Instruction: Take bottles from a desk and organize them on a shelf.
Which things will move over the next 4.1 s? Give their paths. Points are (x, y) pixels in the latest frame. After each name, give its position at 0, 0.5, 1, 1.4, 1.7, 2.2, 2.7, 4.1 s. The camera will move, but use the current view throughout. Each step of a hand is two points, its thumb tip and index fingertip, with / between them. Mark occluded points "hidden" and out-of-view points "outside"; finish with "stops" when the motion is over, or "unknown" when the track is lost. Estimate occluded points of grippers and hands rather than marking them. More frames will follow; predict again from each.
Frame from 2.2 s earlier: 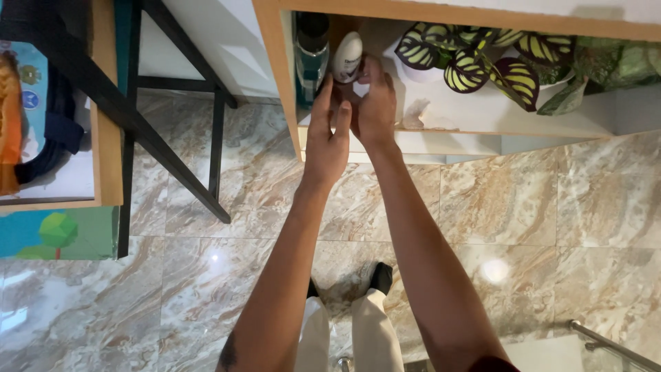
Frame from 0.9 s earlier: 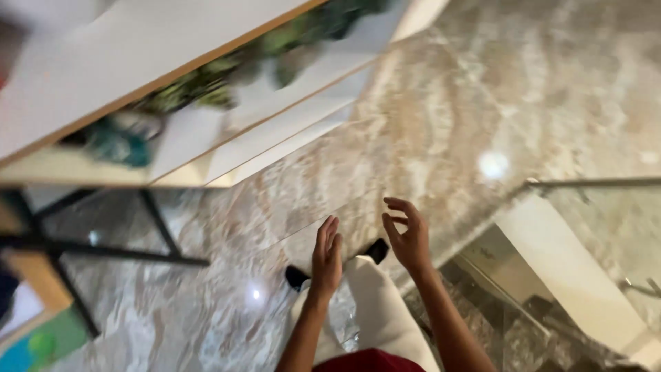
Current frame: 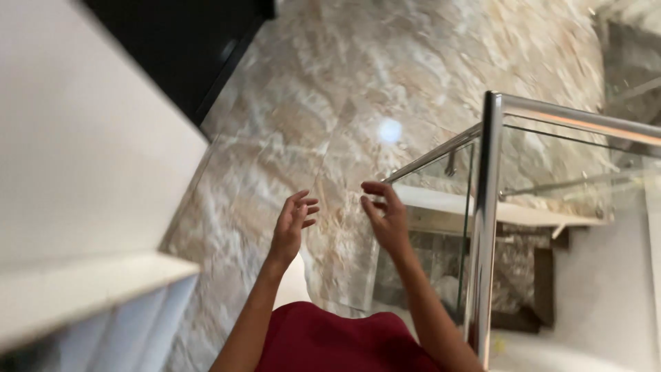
left hand: (304, 207)/(308, 192) (406, 24)/(413, 32) outside outside outside outside outside outside
right hand: (363, 199)/(364, 187) (459, 56)/(461, 51) outside outside outside outside outside outside

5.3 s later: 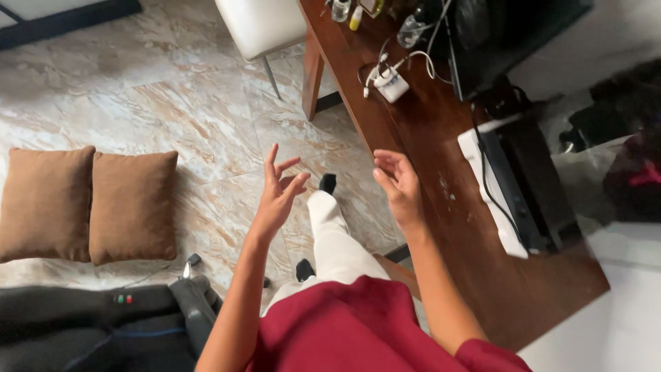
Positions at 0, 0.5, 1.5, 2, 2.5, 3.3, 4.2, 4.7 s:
clear perfume bottle with round black cap: (412, 29) (412, 29) (383, 1) (374, 199) outside outside outside outside
small labelled perfume bottle with black cylindrical cap: (341, 8) (341, 8) outside (358, 138) (369, 330) outside outside outside
left hand: (302, 176)/(275, 145) (326, 16)/outside outside (392, 104)/(400, 128) outside outside outside outside
right hand: (376, 174)/(378, 156) outside outside (387, 188)/(421, 174) outside outside outside outside

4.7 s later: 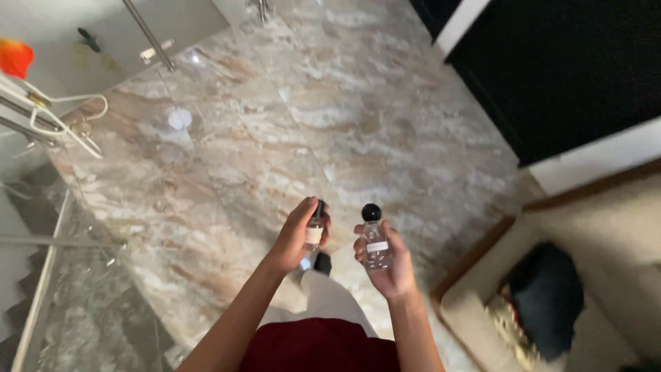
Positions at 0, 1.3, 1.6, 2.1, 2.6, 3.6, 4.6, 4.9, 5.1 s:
clear perfume bottle with round black cap: (375, 240) outside outside outside outside outside outside outside outside
small labelled perfume bottle with black cylindrical cap: (315, 226) outside outside outside outside outside outside stops
left hand: (312, 197)/(326, 208) outside outside outside outside outside outside stops
right hand: (389, 220)/(373, 220) outside outside outside outside outside outside outside outside

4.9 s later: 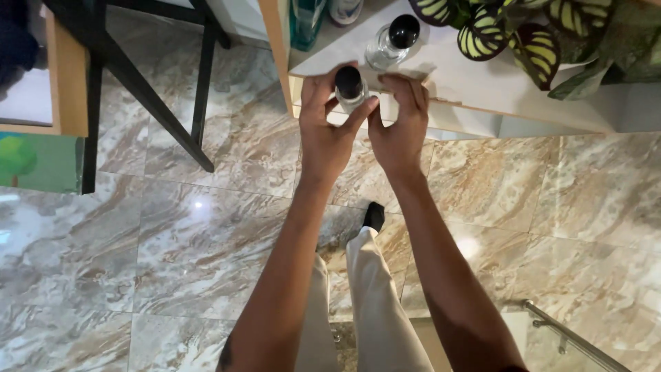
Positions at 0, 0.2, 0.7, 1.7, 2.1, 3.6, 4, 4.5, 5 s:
clear perfume bottle with round black cap: (393, 42) (395, 29) (387, 11) hidden hidden hidden hidden hidden hidden
small labelled perfume bottle with black cylindrical cap: (350, 89) (349, 87) (345, 92) (382, 53) (390, 29) hidden hidden hidden hidden
left hand: (377, 101)/(355, 64) (375, 100)/(354, 64) (371, 108)/(349, 69) (399, 69)/(379, 24) (380, 82)/(360, 41) outside outside outside outside
right hand: (376, 99)/(385, 77) (377, 85)/(375, 54) (376, 63)/(384, 21) (378, 78)/(391, 48) (376, 44)/(397, 27) outside outside outside outside

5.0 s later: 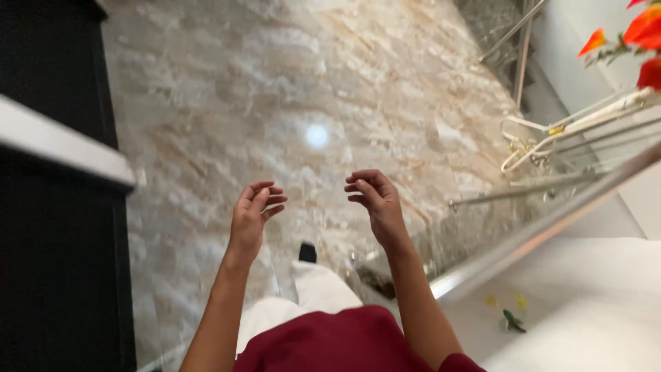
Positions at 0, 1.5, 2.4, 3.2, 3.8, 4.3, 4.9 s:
left hand: (265, 192)/(272, 185) outside outside outside outside outside outside
right hand: (361, 181)/(357, 176) outside outside outside outside outside outside

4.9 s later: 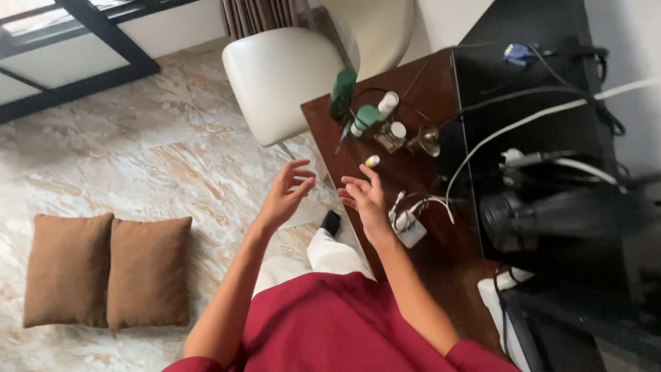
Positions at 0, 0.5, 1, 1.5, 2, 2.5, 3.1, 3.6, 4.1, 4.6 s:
dark green shampoo bottle: (342, 93) (340, 73) (313, 82) (329, 253) outside outside outside outside outside outside
translucent green bottle with light green cap: (364, 121) (360, 106) (334, 131) (316, 323) outside outside outside outside outside outside
left hand: (312, 178)/(309, 160) (337, 101)/(339, 58) (308, 103)/(314, 90) (313, 264)/(335, 259) outside outside outside outside outside outside
right hand: (350, 186)/(356, 167) (334, 123)/(377, 112) (322, 133)/(336, 149) (300, 307)/(319, 306) outside outside outside outside outside outside

